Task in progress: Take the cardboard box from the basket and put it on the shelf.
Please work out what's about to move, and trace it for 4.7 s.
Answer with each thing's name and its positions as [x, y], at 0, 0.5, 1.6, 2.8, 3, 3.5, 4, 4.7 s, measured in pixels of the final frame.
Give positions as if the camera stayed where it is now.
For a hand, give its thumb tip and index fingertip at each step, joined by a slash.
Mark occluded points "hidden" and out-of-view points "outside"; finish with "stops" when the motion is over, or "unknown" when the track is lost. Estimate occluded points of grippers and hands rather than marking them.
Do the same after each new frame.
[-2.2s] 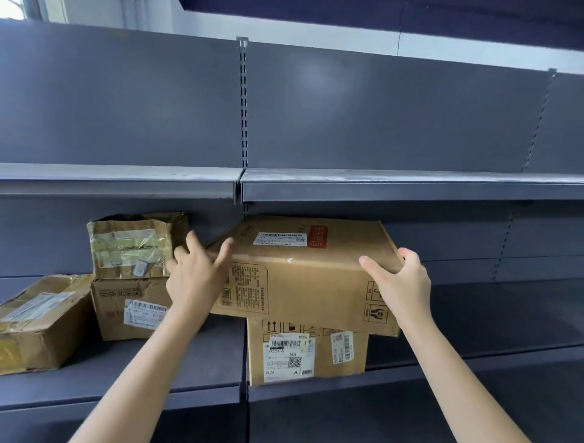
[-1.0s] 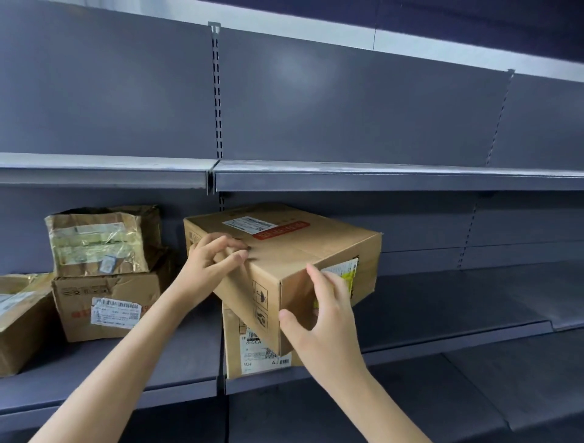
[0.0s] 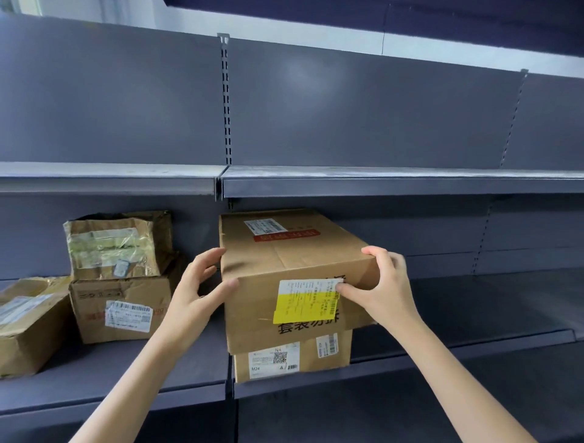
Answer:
large cardboard box with yellow label: [292, 274] [277, 272] [292, 260] [321, 254] stops
left hand: [241, 284]/[232, 248] [230, 298]/[217, 255] [255, 279]/[242, 243] outside outside outside outside outside
right hand: [337, 283]/[361, 245] [311, 293]/[339, 253] [328, 272]/[346, 238] [275, 423]/[313, 376] outside outside outside outside

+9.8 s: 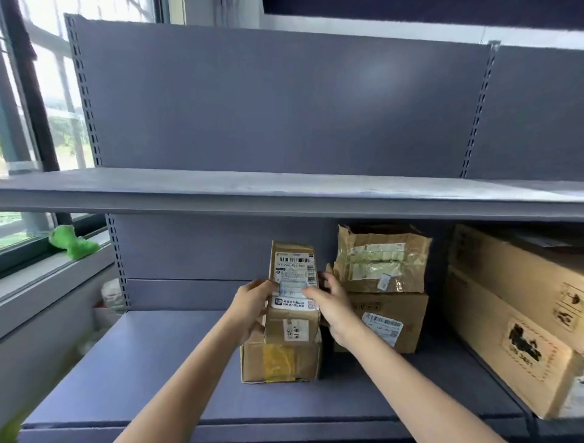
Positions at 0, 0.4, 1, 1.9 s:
left hand: [277, 286]/[284, 286] [282, 293]/[275, 269] [276, 283]/[270, 266] [274, 277]/[267, 268]
right hand: [301, 287]/[310, 271] [296, 288]/[309, 267] [289, 281]/[299, 266] [287, 275]/[297, 272]

